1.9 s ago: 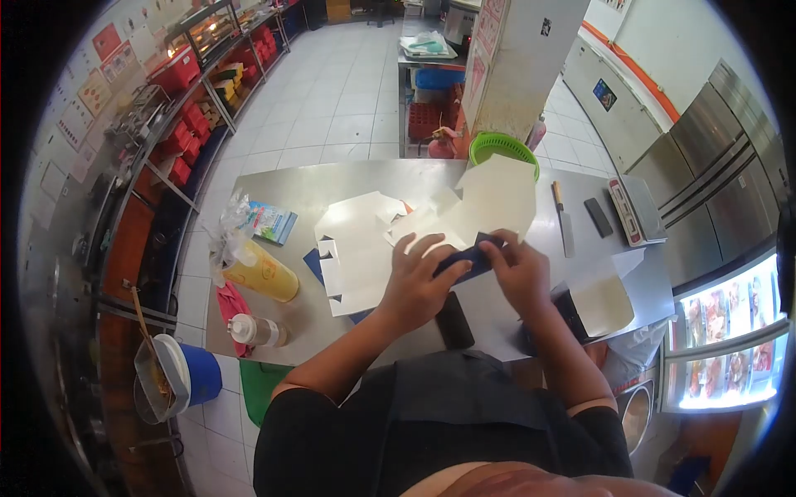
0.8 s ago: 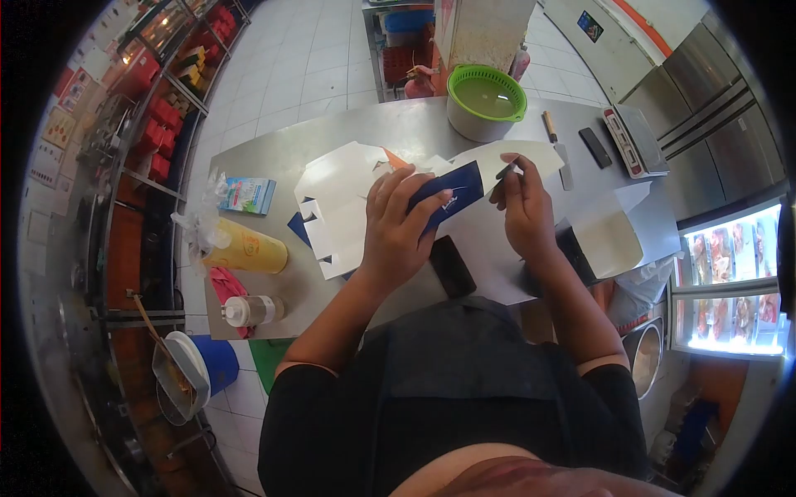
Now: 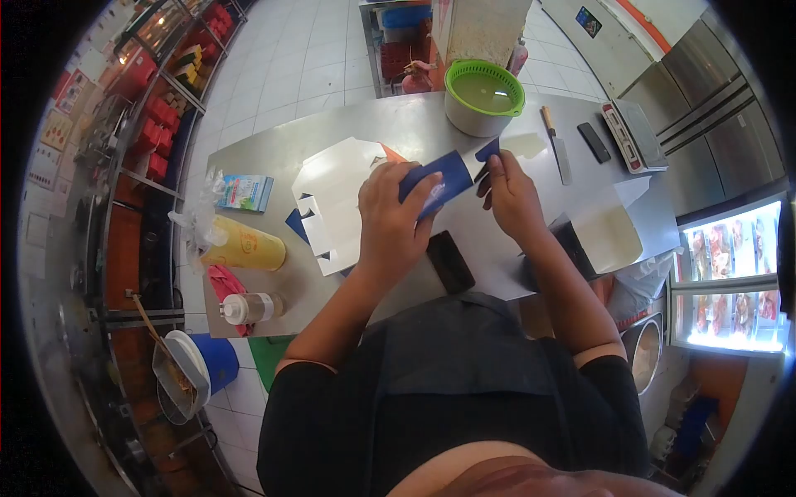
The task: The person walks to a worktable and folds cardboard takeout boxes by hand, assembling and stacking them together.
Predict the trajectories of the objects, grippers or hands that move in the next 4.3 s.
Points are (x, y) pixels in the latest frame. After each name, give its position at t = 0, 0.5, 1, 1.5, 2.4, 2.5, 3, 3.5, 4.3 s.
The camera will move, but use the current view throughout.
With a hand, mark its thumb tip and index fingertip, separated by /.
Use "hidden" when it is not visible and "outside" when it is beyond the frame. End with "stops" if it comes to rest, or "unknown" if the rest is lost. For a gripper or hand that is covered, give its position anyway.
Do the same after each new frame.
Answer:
blue and white cardboard takeout box: (454, 174) (463, 179) (493, 155) (477, 190) (453, 177) (440, 171) (440, 178) (428, 205) (411, 216)
left hand: (430, 208)/(433, 177) (428, 218)/(443, 189) (410, 237)/(354, 183) (378, 173)/(413, 170) (420, 210)/(418, 174) (409, 205)/(400, 170) (462, 227)/(405, 159) (456, 242)/(446, 210) (442, 259)/(428, 236)
right hand: (492, 156)/(486, 163) (487, 162)/(499, 172) (572, 173)/(548, 170) (582, 170)/(548, 175) (548, 144)/(512, 135) (552, 152)/(521, 130) (481, 202)/(478, 180) (452, 218)/(438, 211) (440, 233)/(441, 237)

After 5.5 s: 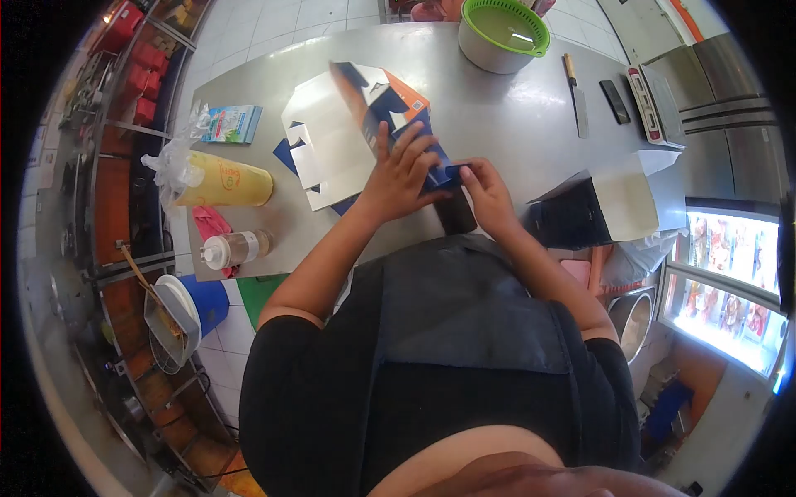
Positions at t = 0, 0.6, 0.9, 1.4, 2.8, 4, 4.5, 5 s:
blue and white cardboard takeout box: (400, 130) (405, 133) (397, 137) (409, 136) (430, 146) (453, 157) (466, 155) (471, 148)
left hand: (447, 194)/(435, 157) (444, 202)/(439, 166) (439, 202)/(421, 160) (444, 208)/(418, 172) (341, 144)/(357, 141) (464, 185)/(448, 144) (466, 178)/(468, 154) (462, 174)/(468, 151)
right hand: (461, 171)/(456, 171) (454, 163)/(454, 173) (438, 163)/(440, 173) (441, 151)/(426, 160) (489, 150)/(491, 119) (499, 161)/(501, 153) (502, 154)/(509, 156) (496, 147)/(497, 136)

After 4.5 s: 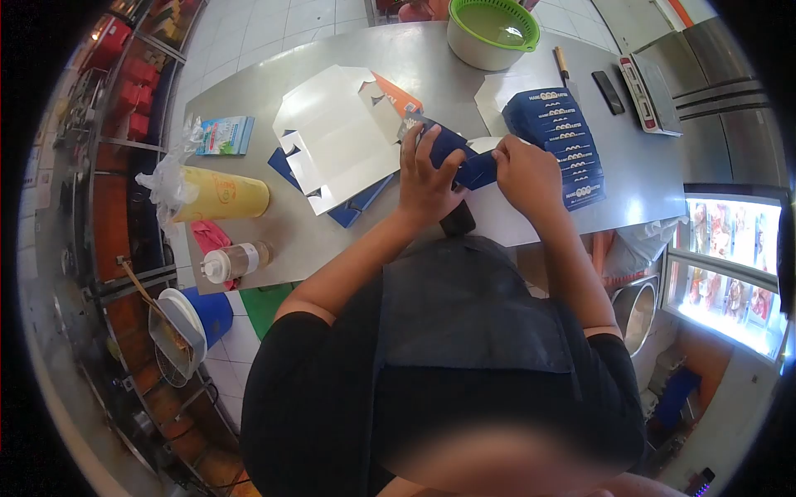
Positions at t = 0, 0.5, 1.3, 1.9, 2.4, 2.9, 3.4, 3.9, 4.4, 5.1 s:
blue and white cardboard takeout box: (460, 157) (465, 150) (490, 163) (476, 173) (459, 118) (467, 142) (465, 144) (464, 150) (476, 134) (487, 141)
left hand: (461, 179)/(462, 155) (458, 176)/(462, 153) (451, 157)/(407, 121) (489, 199)/(478, 192) (464, 140)/(467, 123) (460, 156)/(477, 139) (472, 162)/(483, 162) (485, 170)/(498, 172) (481, 162)/(494, 172) (462, 158)/(490, 173)
right hand: (497, 154)/(505, 155) (491, 147)/(491, 137) (518, 145)/(511, 152) (504, 140)/(507, 120) (488, 185)/(497, 152) (511, 193)/(494, 166) (504, 192)/(488, 175) (501, 191)/(492, 175) (504, 187)/(496, 176) (505, 186)/(508, 175)

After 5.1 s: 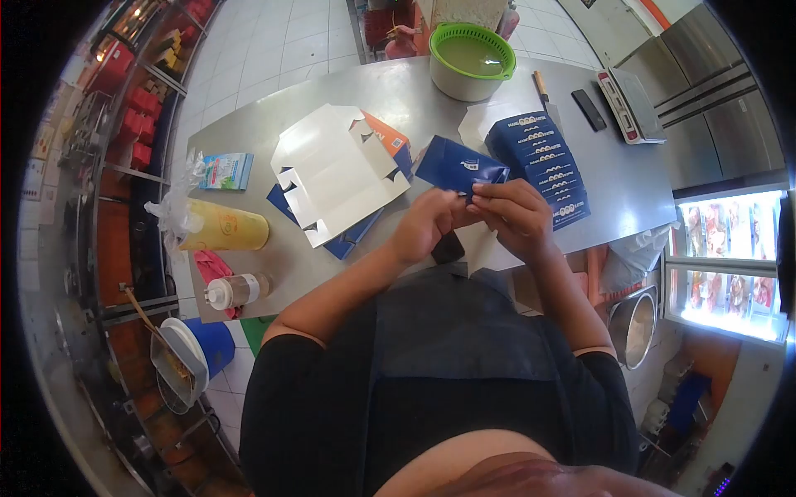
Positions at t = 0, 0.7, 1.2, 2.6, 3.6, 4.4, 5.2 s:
blue and white cardboard takeout box: (460, 170) (462, 175) (458, 175) (371, 113) (461, 141) (438, 158) (438, 158)
stack of nested blue takeout boxes: (539, 162) (539, 162) (539, 162) (550, 176) (551, 168) (566, 170) (599, 159)
left hand: (439, 187)/(467, 200) (447, 171)/(455, 186) (466, 194)/(473, 189) (418, 135)/(418, 132) (481, 139)/(475, 138) (543, 124)/(542, 120) (587, 217)/(602, 202)
right hand: (477, 210)/(478, 199) (481, 218)/(485, 207) (488, 206)/(497, 180) (558, 204)/(577, 189) (576, 197)/(595, 199) (588, 203)/(599, 204) (605, 182)/(619, 170)

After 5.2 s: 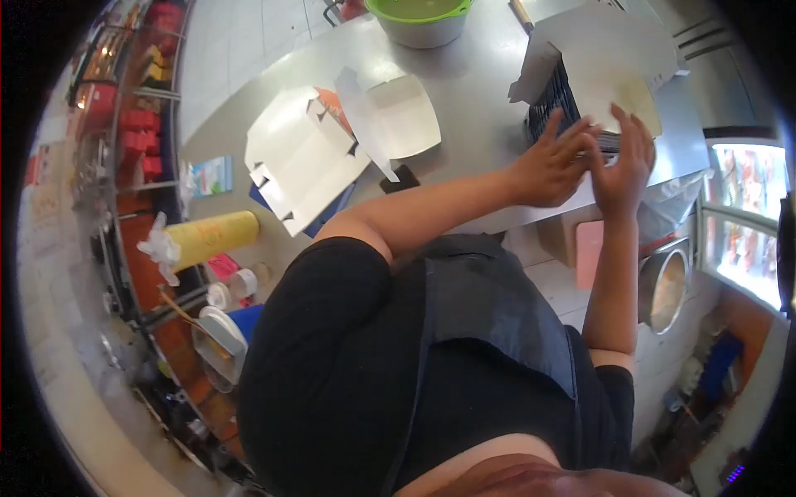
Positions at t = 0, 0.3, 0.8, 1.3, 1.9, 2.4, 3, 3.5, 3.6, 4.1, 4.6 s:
blue and white cardboard takeout box: (392, 121) (392, 121) (392, 121) (392, 121) (392, 121) (392, 121) (387, 122) (406, 114) (408, 99) (679, 81) (620, 85)
stack of nested blue takeout boxes: (580, 102) (574, 107) (569, 113) (579, 116) (584, 115) (587, 108) (580, 113) (616, 130) (616, 130) (604, 137) (596, 171)
left hand: (577, 177)/(593, 158) (528, 175)/(510, 129) (545, 158)/(528, 114) (538, 149)/(527, 117) (539, 158)/(531, 124) (539, 170)/(524, 121) (363, 139)/(339, 124) (299, 187)/(276, 96) (235, 224)/(228, 75) (575, 133)/(589, 101) (588, 172)/(599, 152)
right hand: (591, 134)/(612, 115) (582, 139)/(594, 132) (522, 155)/(525, 146) (527, 134)/(538, 137) (531, 142)/(535, 140) (573, 137)/(582, 116) (579, 125)/(589, 103) (422, 199)/(418, 182) (448, 192)/(444, 185) (702, 66)/(704, 51) (582, 130)/(597, 98)

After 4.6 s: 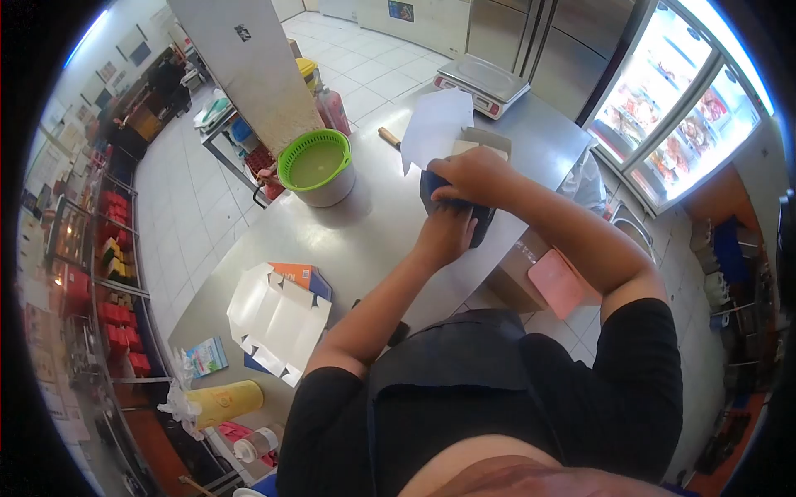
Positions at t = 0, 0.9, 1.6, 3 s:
stack of nested blue takeout boxes: (470, 216) (467, 211) (472, 215) (532, 187)
left hand: (471, 222)/(470, 204) (474, 222)/(473, 197) (473, 211)/(476, 202) (502, 186)/(490, 168)
right hand: (437, 198)/(437, 172) (462, 189)/(454, 172) (471, 193)/(462, 176) (498, 125)/(495, 124)

